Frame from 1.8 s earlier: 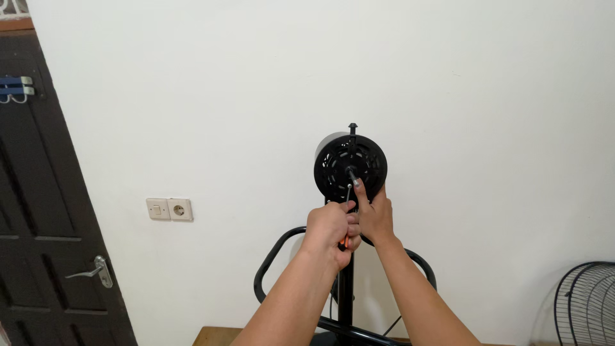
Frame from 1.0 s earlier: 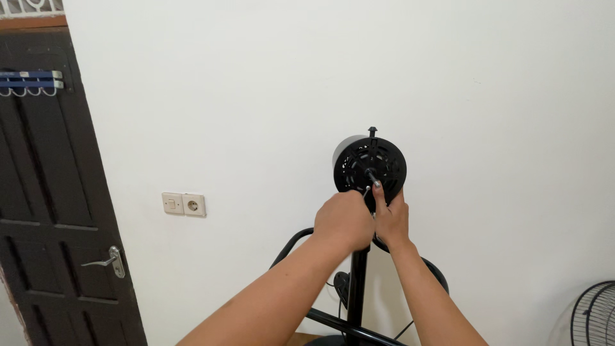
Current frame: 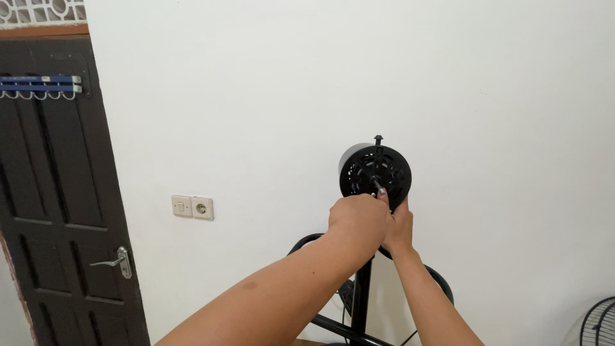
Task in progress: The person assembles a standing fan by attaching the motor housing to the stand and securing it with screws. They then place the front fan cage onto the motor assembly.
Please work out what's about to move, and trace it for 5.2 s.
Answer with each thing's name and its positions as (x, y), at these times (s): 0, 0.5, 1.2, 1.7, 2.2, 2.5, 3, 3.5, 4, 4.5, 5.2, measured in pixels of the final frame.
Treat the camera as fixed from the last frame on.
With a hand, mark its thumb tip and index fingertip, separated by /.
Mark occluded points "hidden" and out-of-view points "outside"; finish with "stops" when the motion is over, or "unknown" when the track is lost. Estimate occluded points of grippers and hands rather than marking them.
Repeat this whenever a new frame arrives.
orange-handled screwdriver: (334, 223) (313, 234) (325, 221) (332, 213) (410, 335) outside outside outside outside outside (477, 305)
left hand: (365, 225)/(363, 221) (333, 224)/(323, 235) (358, 194)/(359, 197) (337, 214)/(346, 211) (409, 334)/(413, 331) outside outside outside outside outside (463, 313)/(472, 317)
right hand: (381, 192)/(388, 188) (387, 190)/(400, 181) (394, 196)/(418, 176) (393, 194)/(418, 180) (425, 305)/(408, 300) outside outside outside outside outside (510, 317)/(514, 308)

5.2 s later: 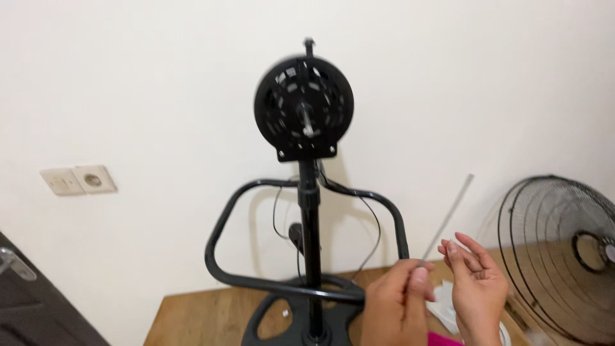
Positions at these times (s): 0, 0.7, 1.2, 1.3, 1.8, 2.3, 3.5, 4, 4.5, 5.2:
orange-handled screwdriver: (428, 254) (277, 206) (247, 115) (249, 121) (250, 184) (317, 246) (337, 194) (339, 185) (342, 165) (323, 320)
black fan motor housing: (304, 106) (304, 106) (323, 130) (322, 131) (313, 137) (304, 136) (321, 132) (323, 130) (323, 130) (331, 129)
small silver screw: (445, 244) (355, 143) (346, 133) (346, 134) (338, 138) (328, 136) (337, 131) (338, 129) (335, 131) hidden
left hand: (415, 268)/(423, 268) (303, 201)/(272, 234) (280, 106)/(278, 131) (278, 106)/(276, 135) (247, 200)/(254, 230) (324, 264)/(329, 267) (340, 209)/(355, 220) (339, 203)/(342, 232) (342, 208)/(334, 235) (332, 179)/(325, 195)
right hand: (452, 247)/(454, 237) (357, 151)/(355, 145) (348, 141)/(347, 134) (348, 140)/(347, 134) (339, 140)/(342, 138) (332, 140)/(358, 113) (344, 131)/(335, 113) (342, 131)/(335, 103) (342, 132)/(337, 101) (361, 107)/(339, 95)

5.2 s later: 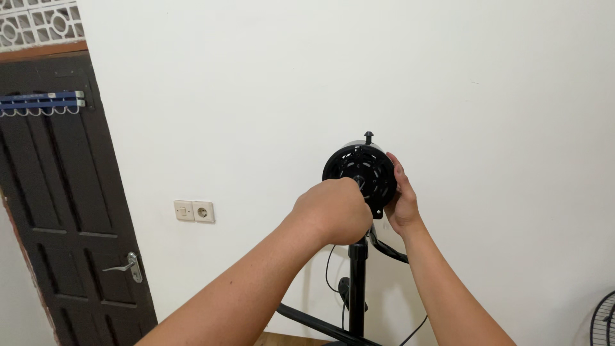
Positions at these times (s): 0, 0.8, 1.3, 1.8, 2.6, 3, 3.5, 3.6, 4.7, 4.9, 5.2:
orange-handled screwdriver: outside outside outside outside (297, 228) (292, 161) (301, 174) (300, 222) (316, 222) (314, 221) (316, 215)
black fan motor housing: (360, 178) hidden hidden (315, 174) (315, 174) (326, 174) (327, 176) (322, 176) (314, 176) stops
small silver screw: hidden hidden hidden hidden (369, 192) (363, 182) (359, 182) (357, 181) (341, 182) stops
left hand: (355, 215)/(349, 226) outside outside outside (306, 240)/(309, 237) (309, 164)/(305, 170) (285, 200)/(294, 188) (284, 239)/(289, 223) (312, 234)/(312, 235) (311, 230)/(311, 233) (315, 227)/(312, 225)
right hand: (398, 165)/(385, 153) outside outside outside (372, 195)/(371, 191) (363, 187)/(365, 182) (359, 185)/(364, 182) (356, 185)/(359, 180) (350, 186)/(349, 179) stops

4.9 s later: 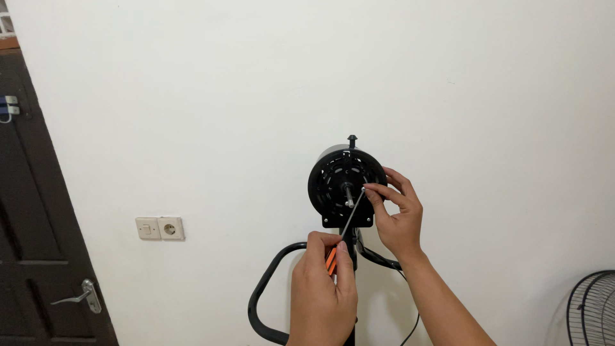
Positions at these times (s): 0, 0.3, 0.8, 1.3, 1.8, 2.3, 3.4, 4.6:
orange-handled screwdriver: (344, 233) (346, 226) (362, 202) (367, 198) (364, 207) (367, 209) (364, 191) (367, 213)
left hand: (343, 243)/(340, 246) (347, 239)/(342, 237) (365, 232)/(360, 233) (372, 226)/(368, 205) (363, 235)/(372, 214) (373, 226)/(370, 204) (371, 214)/(371, 194) (371, 224)/(364, 207)

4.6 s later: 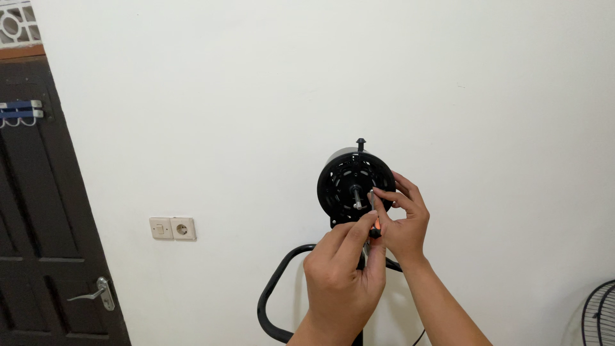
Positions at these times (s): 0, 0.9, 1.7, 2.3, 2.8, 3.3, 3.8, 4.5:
orange-handled screwdriver: (375, 219) (376, 215) (383, 208) (385, 210) (385, 214) (377, 202) (382, 213) (362, 209)
left hand: (380, 231)/(373, 213) (389, 219)/(382, 201) (397, 222)/(394, 198) (400, 227)/(395, 209) (394, 230)/(394, 216) (389, 209)/(375, 197) (384, 229)/(386, 214) (376, 210)/(364, 203)

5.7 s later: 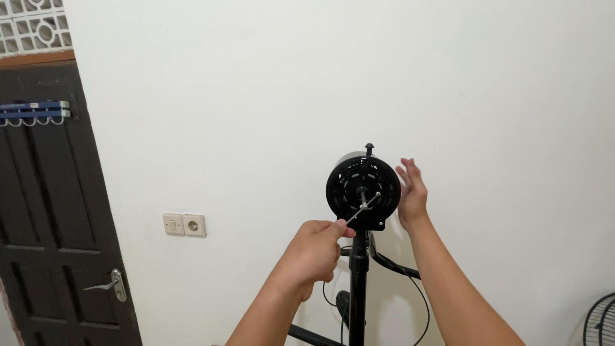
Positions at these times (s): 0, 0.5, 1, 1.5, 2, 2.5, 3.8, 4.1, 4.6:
orange-handled screwdriver: (350, 220) (367, 210) (369, 207) (356, 215) (374, 202) (364, 205) (353, 209) stops
black fan motor housing: (363, 190) (368, 186) (362, 182) (368, 189) (367, 179) (361, 183) stops
left hand: (339, 220)/(350, 238) (363, 213)/(379, 222) (368, 220)/(367, 236) (346, 214)/(356, 233) (373, 239)/(366, 230) (355, 206)/(373, 218) (349, 214)/(349, 234) stops
right hand: (412, 164)/(402, 163) (390, 157)/(369, 171) (384, 157)/(372, 160) (381, 151)/(364, 170) (380, 144)/(367, 159) (374, 144)/(366, 161) (373, 145)/(361, 164) stops

